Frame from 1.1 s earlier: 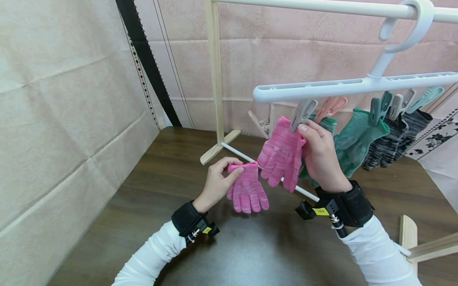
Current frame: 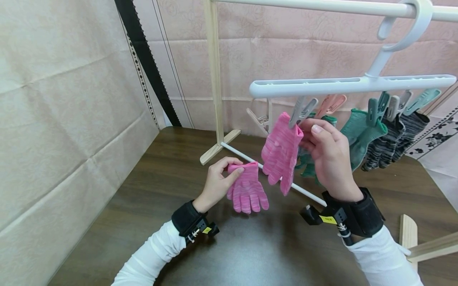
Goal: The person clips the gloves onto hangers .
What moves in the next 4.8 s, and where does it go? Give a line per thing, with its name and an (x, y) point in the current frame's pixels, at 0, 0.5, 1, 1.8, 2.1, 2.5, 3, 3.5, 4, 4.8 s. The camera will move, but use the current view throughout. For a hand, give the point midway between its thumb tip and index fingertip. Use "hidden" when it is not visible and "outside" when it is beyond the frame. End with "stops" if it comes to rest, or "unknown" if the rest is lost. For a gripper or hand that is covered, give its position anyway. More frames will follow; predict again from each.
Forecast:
pink knit glove: (248, 188) (246, 188) (245, 189) (244, 189) (244, 189) (243, 191) (244, 193) (246, 198) (249, 204) (247, 201)
beige clothes peg: (260, 122) (260, 122) (260, 122) (260, 122) (260, 122) (260, 122) (260, 122) (260, 122) (260, 122) (279, 118)
left hand: (241, 167) (240, 168) (238, 168) (237, 169) (237, 169) (237, 171) (236, 173) (237, 179) (238, 185) (236, 182)
right hand: (307, 125) (310, 129) (315, 132) (290, 134) (272, 134) (267, 130) (261, 112) (255, 103) (255, 103) (252, 98)

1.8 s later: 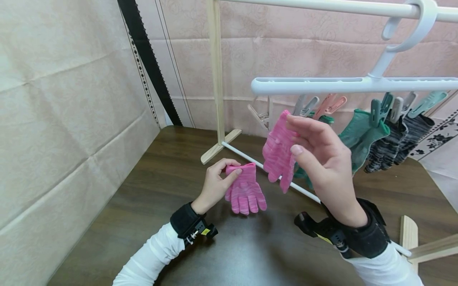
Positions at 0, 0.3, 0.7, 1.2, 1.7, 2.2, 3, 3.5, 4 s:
pink knit glove: (245, 188) (245, 188) (245, 190) (245, 192) (247, 197) (251, 204) stops
beige clothes peg: (261, 117) (261, 117) (261, 117) (261, 117) (261, 117) (261, 117) (269, 110) (271, 113) (273, 115)
left hand: (238, 168) (239, 168) (238, 170) (237, 173) (239, 179) (240, 185) stops
right hand: (294, 133) (275, 133) (270, 129) (264, 111) (258, 102) (258, 102) (255, 97) (251, 106) (247, 109)

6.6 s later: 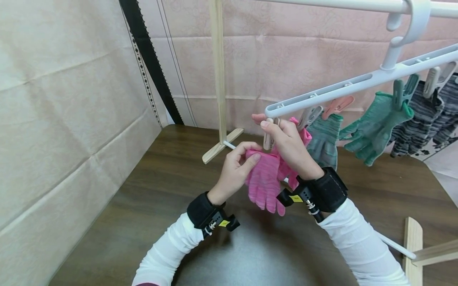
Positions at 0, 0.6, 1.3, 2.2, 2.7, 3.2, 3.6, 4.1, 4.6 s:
pink knit glove: hidden (268, 177) (268, 176) (267, 175) (268, 174) (270, 175) (271, 170) (269, 170) (265, 166)
white plastic clip hanger: hidden (383, 76) (384, 76) (383, 77) (384, 77) (382, 76) (378, 79) (376, 81) (373, 81)
beige clothes peg: hidden (270, 138) (271, 137) (270, 139) (271, 140) (274, 140) (272, 131) (268, 128) (255, 110)

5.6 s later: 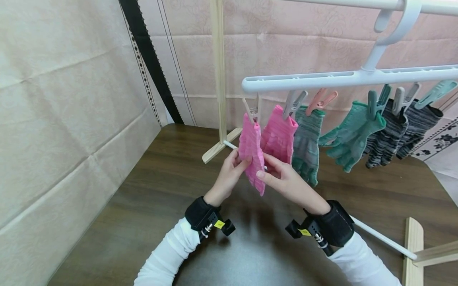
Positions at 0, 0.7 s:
pink knit glove: (252, 153) (243, 153)
right hand: (254, 163) (256, 186)

